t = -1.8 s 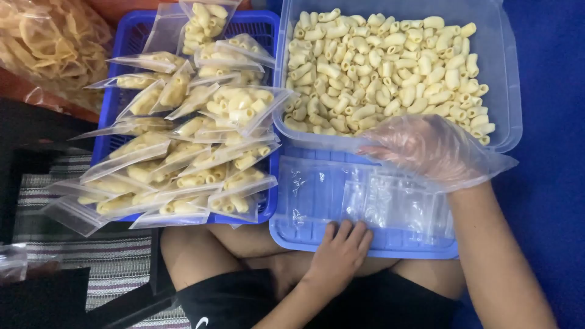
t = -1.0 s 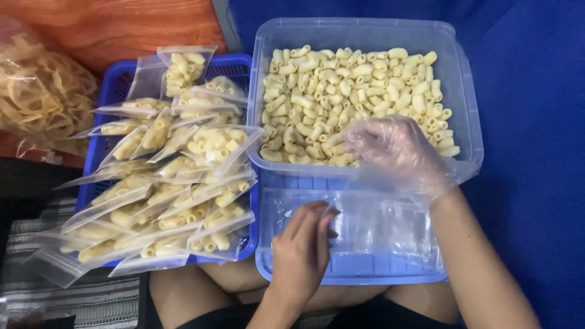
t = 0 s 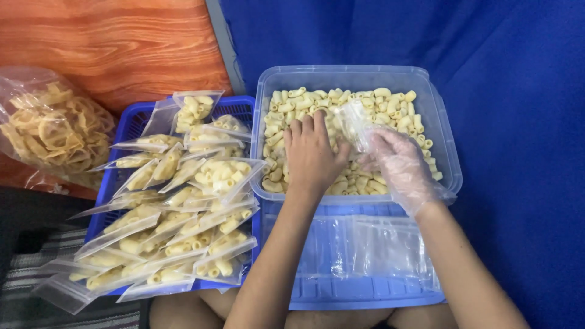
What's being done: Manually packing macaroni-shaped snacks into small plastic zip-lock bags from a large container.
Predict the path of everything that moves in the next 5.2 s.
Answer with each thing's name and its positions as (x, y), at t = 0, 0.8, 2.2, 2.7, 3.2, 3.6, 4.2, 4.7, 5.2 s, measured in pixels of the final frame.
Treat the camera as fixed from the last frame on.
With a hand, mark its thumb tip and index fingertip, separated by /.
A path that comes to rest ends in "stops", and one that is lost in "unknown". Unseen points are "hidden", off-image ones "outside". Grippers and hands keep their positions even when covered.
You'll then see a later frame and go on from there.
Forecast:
small clear zip-lock bag: (346, 126) (330, 149) (318, 137) (315, 139) (314, 139) (314, 143) (329, 139) (323, 143) (323, 143)
left hand: (342, 144)/(324, 118) (366, 170)/(359, 110) (358, 174)/(377, 127) (357, 175)/(379, 129) (355, 172)/(376, 137) (361, 169)/(380, 145) (345, 169)/(343, 115) (347, 173)/(346, 117) (345, 173)/(348, 119)
right hand: (370, 138)/(367, 133) (361, 137)/(360, 146) (359, 159)/(358, 143) (355, 167)/(351, 151) (359, 157)/(358, 148) (361, 152)/(355, 141) (362, 150)/(360, 132) (354, 168)/(363, 147) (366, 165)/(359, 150)

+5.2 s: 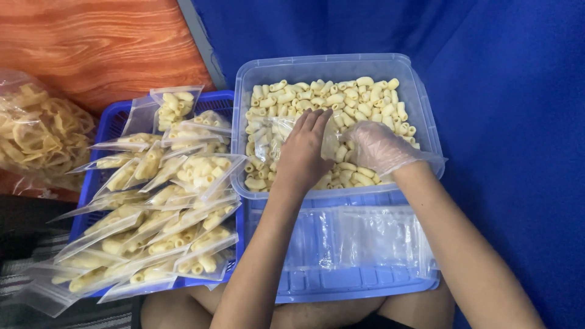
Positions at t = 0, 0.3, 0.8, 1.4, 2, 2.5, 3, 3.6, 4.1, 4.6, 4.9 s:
small clear zip-lock bag: (306, 137) (307, 135) (306, 135) (310, 133) (317, 133) (322, 138) (323, 139) (320, 135) (312, 137) (346, 112) (342, 129)
handful of macaroni snacks: hidden (353, 129) (351, 131) (357, 119) (364, 127) (361, 137) (361, 133) (343, 138) (339, 141) (349, 121) hidden
left hand: (329, 167)/(329, 111) (330, 167)/(327, 110) (333, 161)/(324, 105) (336, 157)/(324, 104) (342, 160)/(329, 104) (351, 166)/(338, 107) (349, 168)/(339, 108) (350, 160)/(329, 105) (345, 160)/(337, 97) (339, 127)/(317, 124) (333, 127)/(327, 126)
right hand: (351, 157)/(344, 142) (343, 141)/(338, 120) (341, 136)/(341, 131) (349, 129)/(354, 111) (349, 136)/(356, 102) (353, 132)/(359, 109) (344, 130)/(365, 123) (340, 142)/(338, 131) (333, 154)/(334, 128) (370, 109)/(374, 104) (344, 137)/(340, 110)

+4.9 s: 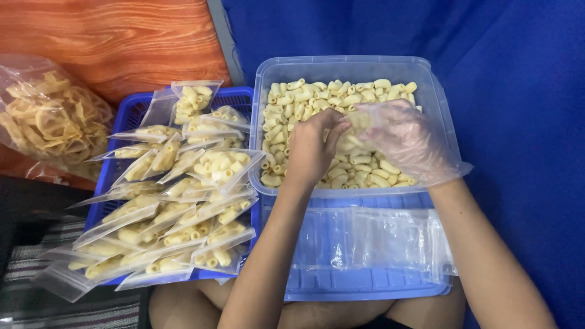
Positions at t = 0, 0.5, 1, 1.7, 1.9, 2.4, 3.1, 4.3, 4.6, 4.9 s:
small clear zip-lock bag: (358, 128) (352, 122) (362, 115) (349, 121) (340, 121) (341, 133) (339, 136) (338, 129) stops
handful of macaroni snacks: hidden hidden hidden hidden hidden hidden hidden (385, 121) (380, 124) (374, 128)
left hand: (349, 126)/(342, 125) (356, 117)/(315, 73) (344, 116)/(307, 105) (372, 164)/(376, 94) (370, 169)/(375, 96) (363, 160)/(372, 103) (359, 175)/(377, 120) (364, 156)/(355, 97) stops
right hand: (360, 137)/(357, 109) (352, 133)/(358, 120) (371, 115)/(369, 114) (360, 137)/(360, 133) (353, 142)/(358, 136) (367, 124)/(374, 134) (387, 171)/(389, 149) (386, 134)/(388, 128) (378, 127)/(372, 120) (368, 136)/(372, 122)

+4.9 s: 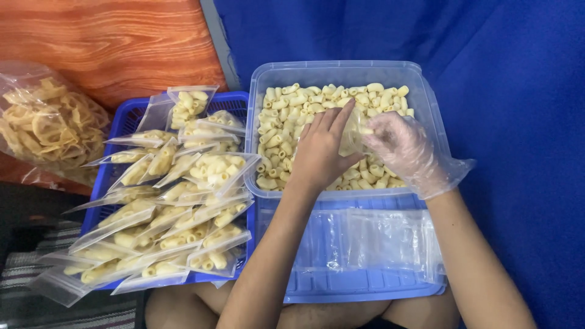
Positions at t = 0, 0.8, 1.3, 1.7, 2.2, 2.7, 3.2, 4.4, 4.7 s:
handful of macaroni snacks: hidden hidden (376, 120) (389, 119) (374, 132) (370, 136) (364, 133) hidden hidden
right hand: (362, 138)/(366, 125) (364, 180)/(364, 153) (369, 131)/(375, 115) (380, 126)/(391, 109) (365, 138)/(371, 126) (365, 147)/(378, 130) (371, 139)/(376, 131) (377, 142)/(387, 135) (382, 147)/(391, 145)

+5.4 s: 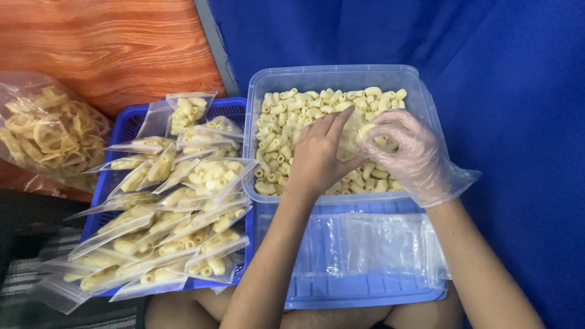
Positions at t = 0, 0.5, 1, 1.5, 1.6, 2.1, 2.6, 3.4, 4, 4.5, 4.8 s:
small clear zip-lock bag: (342, 135) (342, 137) (343, 137) (353, 123) (359, 121) (360, 127) (363, 122) (358, 127) (345, 137) (347, 126) (347, 128)
left hand: (363, 160)/(351, 108) (362, 166)/(353, 109) (364, 163)/(355, 109) (348, 157)/(321, 118) (349, 157)/(322, 129) (354, 153)/(329, 119) (322, 120)/(312, 125) (350, 136)/(310, 120) (360, 179)/(372, 109) (367, 151)/(341, 85) (366, 154)/(347, 93)
right hand: (362, 142)/(370, 137) (372, 133)/(370, 126) (371, 139)/(353, 128) (388, 118)/(386, 119) (390, 116)/(388, 118) (373, 142)/(378, 137) (380, 128)/(381, 131) (372, 144)/(371, 140) (358, 164)/(357, 159) (373, 151)/(371, 129) (354, 184)/(345, 172)

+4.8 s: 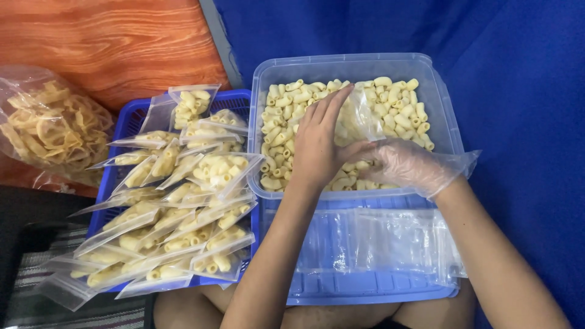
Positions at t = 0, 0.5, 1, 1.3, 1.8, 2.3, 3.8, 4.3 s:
handful of macaroni snacks: hidden (399, 111) (384, 121) (381, 120) (389, 119) (390, 120) hidden hidden
left hand: (372, 148)/(352, 83) (372, 151)/(355, 92) (369, 154)/(357, 95) (370, 153)/(356, 94) (372, 158)/(361, 95) (368, 158)/(360, 96) stops
right hand: (359, 179)/(350, 166) (386, 125)/(396, 98) (381, 134)/(390, 112) (381, 128)/(378, 116) (391, 120)/(404, 107) (389, 123)/(402, 109) (365, 169)/(368, 160) (361, 182)/(364, 164)

